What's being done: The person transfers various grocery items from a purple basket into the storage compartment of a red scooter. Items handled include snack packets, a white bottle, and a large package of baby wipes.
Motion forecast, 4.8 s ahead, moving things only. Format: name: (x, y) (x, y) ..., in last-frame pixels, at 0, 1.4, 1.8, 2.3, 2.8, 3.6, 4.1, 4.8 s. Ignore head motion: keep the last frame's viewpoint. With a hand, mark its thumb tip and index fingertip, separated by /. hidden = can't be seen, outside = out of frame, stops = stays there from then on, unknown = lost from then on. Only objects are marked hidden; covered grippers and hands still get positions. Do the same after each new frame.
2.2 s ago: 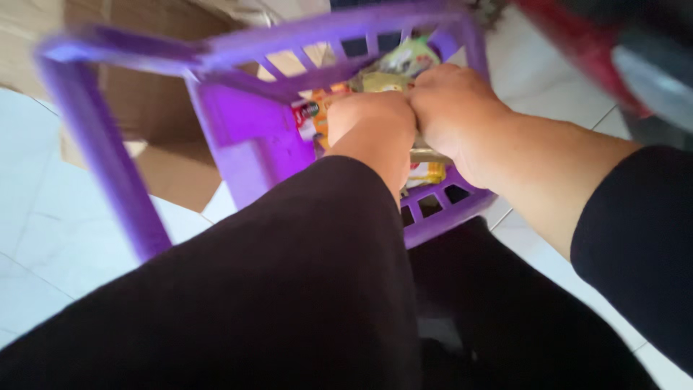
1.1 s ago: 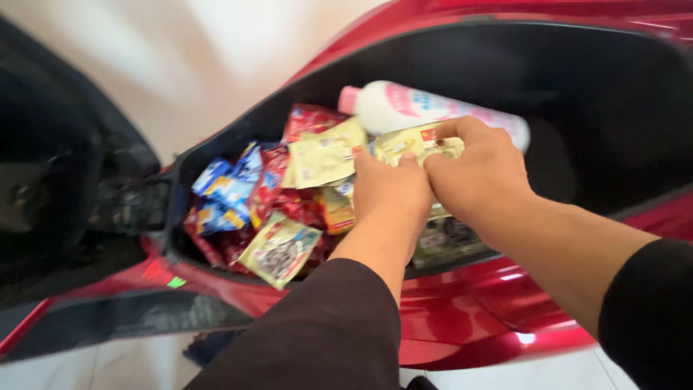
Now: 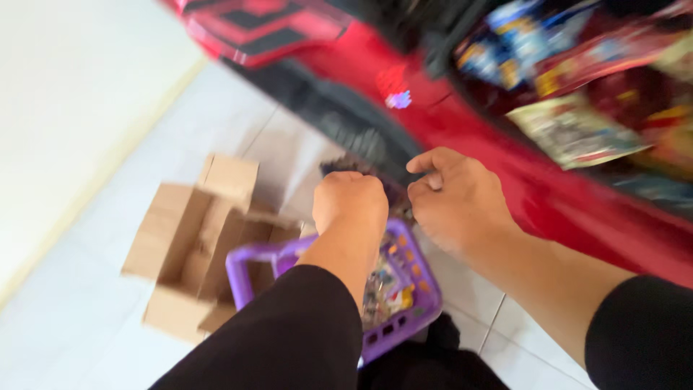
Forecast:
orange and yellow packet: hidden (320, 264) (321, 260) (337, 229) (563, 169) outside stops
left hand: (364, 188)/(371, 186) (340, 246)/(333, 251) (342, 241)/(333, 251) (333, 232)/(316, 244) (516, 162)/(494, 172) outside/(657, 188) unknown
right hand: (422, 188)/(419, 171) (336, 255)/(334, 256) (334, 254)/(333, 254) (329, 241)/(326, 238) (567, 169)/(556, 162) outside (384, 200)/(376, 197) (327, 259)/(326, 253)

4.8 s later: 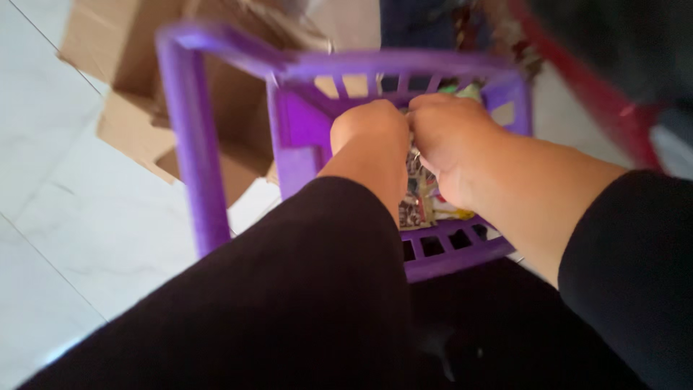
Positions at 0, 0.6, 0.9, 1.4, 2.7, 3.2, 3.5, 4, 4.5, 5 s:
yellow rectangular pack: hidden (381, 139) (380, 132) outside hidden hidden hidden hidden hidden hidden
gold snack packet: (417, 206) (417, 206) (417, 206) hidden hidden hidden hidden (405, 174) (449, 143) hidden
right hand: (398, 122)/(394, 108) (396, 151)/(391, 149) (407, 142)/(396, 135) unknown

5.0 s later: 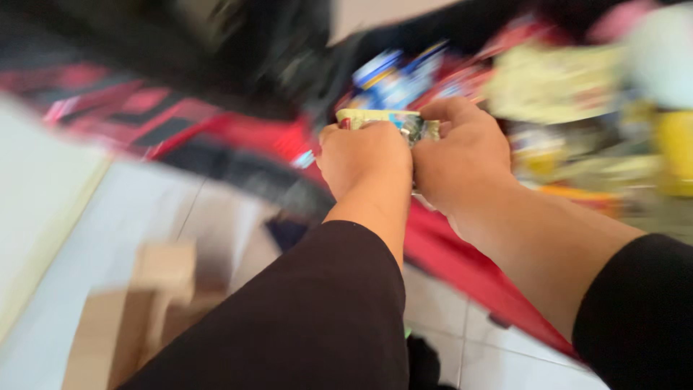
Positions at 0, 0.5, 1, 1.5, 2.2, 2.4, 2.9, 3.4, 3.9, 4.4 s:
gold snack packet: (390, 126) outside outside stops
gold snack packet: hidden hidden hidden hidden (332, 309) (340, 321) (309, 281) (493, 147) (626, 158) hidden
left hand: (368, 129)/(346, 135) outside/(669, 65) (447, 90)/(429, 101) (298, 250)/(298, 254) (325, 299)/(324, 302) (329, 301)/(327, 304) (307, 272)/(303, 276) (465, 147)/(441, 144) (588, 144)/(548, 140) (320, 212)/(312, 211)
right hand: (415, 152)/(424, 113) outside (493, 99)/(492, 60) (315, 251)/(314, 237) (323, 318)/(321, 307) (324, 320)/(320, 313) (305, 292)/(306, 281) (517, 157)/(513, 116) (621, 178)/(626, 122) (360, 225)/(356, 205)

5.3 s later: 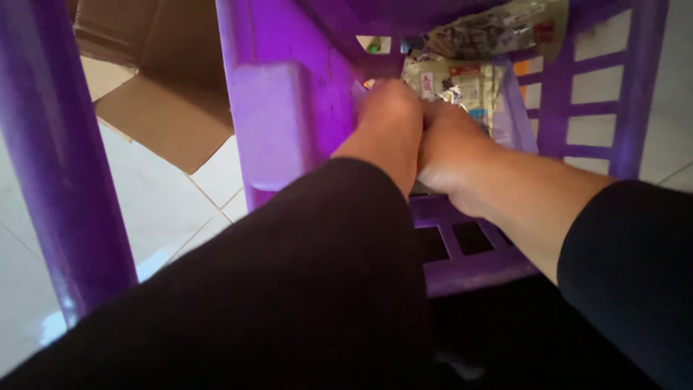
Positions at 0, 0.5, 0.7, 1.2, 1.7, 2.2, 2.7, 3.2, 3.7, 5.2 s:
gold snack packet: (420, 141) (406, 48) outside hidden hidden hidden hidden hidden hidden hidden
left hand: (403, 87)/(387, 80) (432, 56)/(413, 42) outside unknown
right hand: (380, 149)/(386, 124) (460, 108)/(442, 80) unknown

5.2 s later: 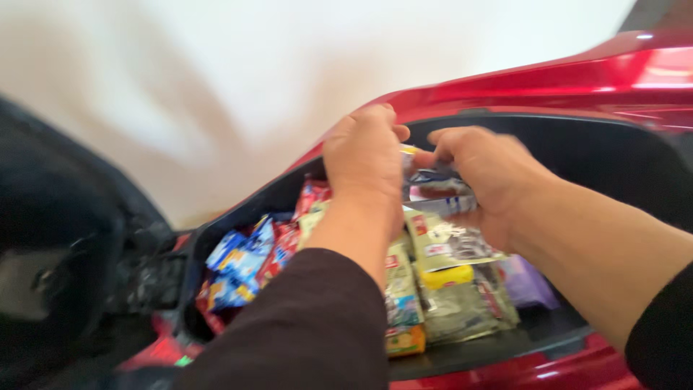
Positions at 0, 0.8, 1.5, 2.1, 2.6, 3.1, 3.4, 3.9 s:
blue and white sachet strip: (433, 182) (493, 223) hidden hidden hidden hidden (480, 210) (480, 210)
gold snack packet: hidden hidden hidden outside outside (255, 355) (316, 253) (348, 245)
left hand: (385, 101)/(395, 104) (402, 200)/(401, 194) (209, 368)/(214, 369) outside outside (220, 381)/(214, 388) (277, 271)/(273, 274) (310, 243)/(318, 252)
right hand: (437, 159)/(427, 148) (459, 208)/(473, 176) outside/(239, 363) outside outside outside/(232, 374) (295, 281)/(297, 262) (344, 265)/(345, 240)

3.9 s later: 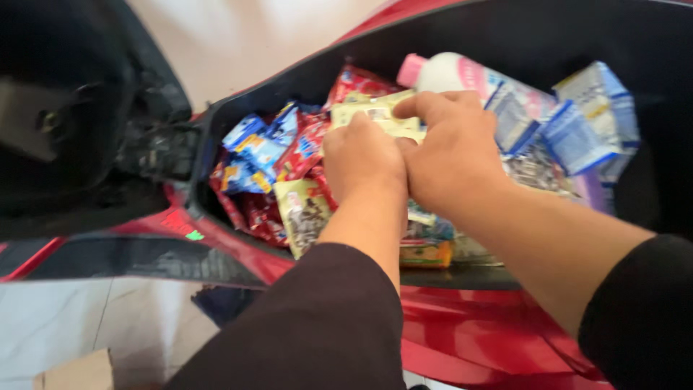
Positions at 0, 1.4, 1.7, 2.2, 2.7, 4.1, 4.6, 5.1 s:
gold snack packet: hidden (289, 315) (280, 317) (233, 226) (458, 109) hidden hidden hidden
left hand: (355, 107)/(357, 126) (263, 314)/(270, 313) (255, 319)/(261, 319) (205, 248)/(217, 249) (411, 118)/(400, 126) (201, 362)/(205, 354) (289, 335)/(285, 337) (298, 326)/(296, 334)
right hand: (399, 148)/(404, 113) (286, 307)/(282, 310) (281, 315)/(280, 314) (242, 230)/(239, 223) (521, 75)/(507, 81) (232, 318)/(233, 316) (290, 341)/(288, 340) (299, 334)/(299, 328)

